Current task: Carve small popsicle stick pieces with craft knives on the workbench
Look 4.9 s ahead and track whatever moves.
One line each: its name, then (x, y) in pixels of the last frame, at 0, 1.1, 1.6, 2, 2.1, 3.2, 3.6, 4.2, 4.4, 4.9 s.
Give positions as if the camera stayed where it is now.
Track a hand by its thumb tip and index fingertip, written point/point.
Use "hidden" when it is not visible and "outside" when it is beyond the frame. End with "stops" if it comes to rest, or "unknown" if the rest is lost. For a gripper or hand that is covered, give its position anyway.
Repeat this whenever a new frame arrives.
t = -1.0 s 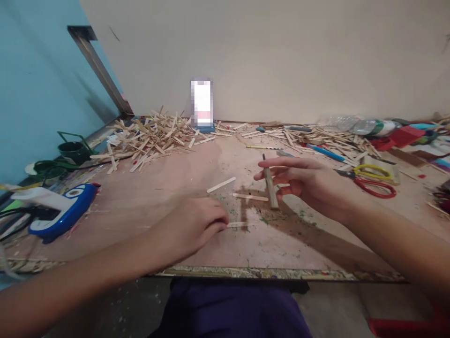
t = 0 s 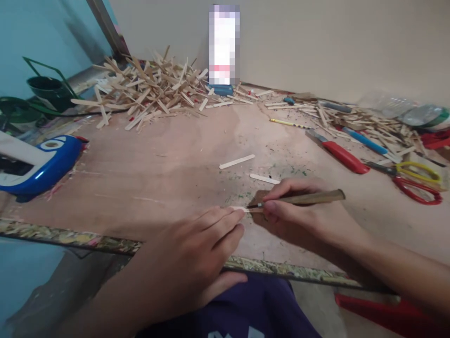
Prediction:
left hand: (246, 273)/(246, 228) (244, 268)/(244, 232) (242, 260)/(242, 234) stops

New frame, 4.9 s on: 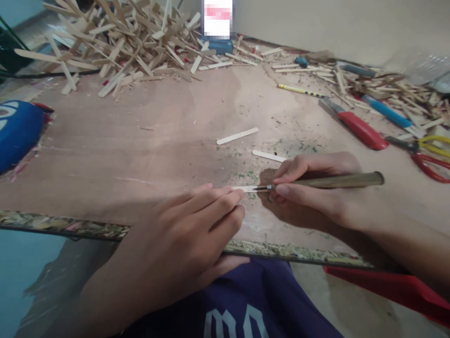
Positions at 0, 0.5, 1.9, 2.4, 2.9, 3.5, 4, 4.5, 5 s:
wooden-handled craft knife: (323, 182) (335, 180) (311, 178) (311, 175) (310, 182) (316, 186) (312, 187) (315, 199) (351, 189)
left hand: (245, 246)/(244, 213) (243, 249)/(244, 214) (247, 208)/(248, 168) (247, 209)/(248, 167) (247, 208)/(246, 166) (248, 209)/(247, 167) (249, 211)/(248, 168) (256, 213)/(252, 168) (253, 220)/(253, 171)
right hand: (271, 188)/(282, 194) (277, 184)/(294, 193) (266, 183)/(270, 187) (266, 180)/(270, 183) (266, 185)/(273, 192) (268, 190)/(277, 195) (266, 190)/(273, 198) (275, 193)/(279, 204) (306, 198)/(312, 190)

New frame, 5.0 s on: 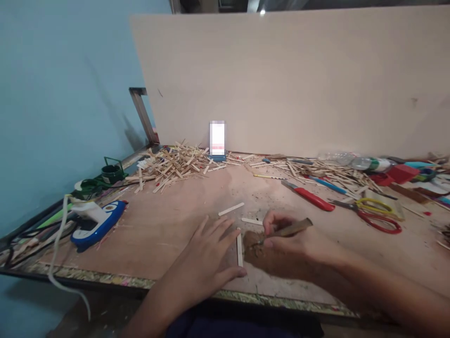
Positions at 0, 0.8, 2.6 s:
wooden-handled craft knife: (281, 234) (262, 245) (258, 250)
right hand: (259, 240)/(269, 238) (266, 245)/(255, 244) (257, 252)/(255, 260)

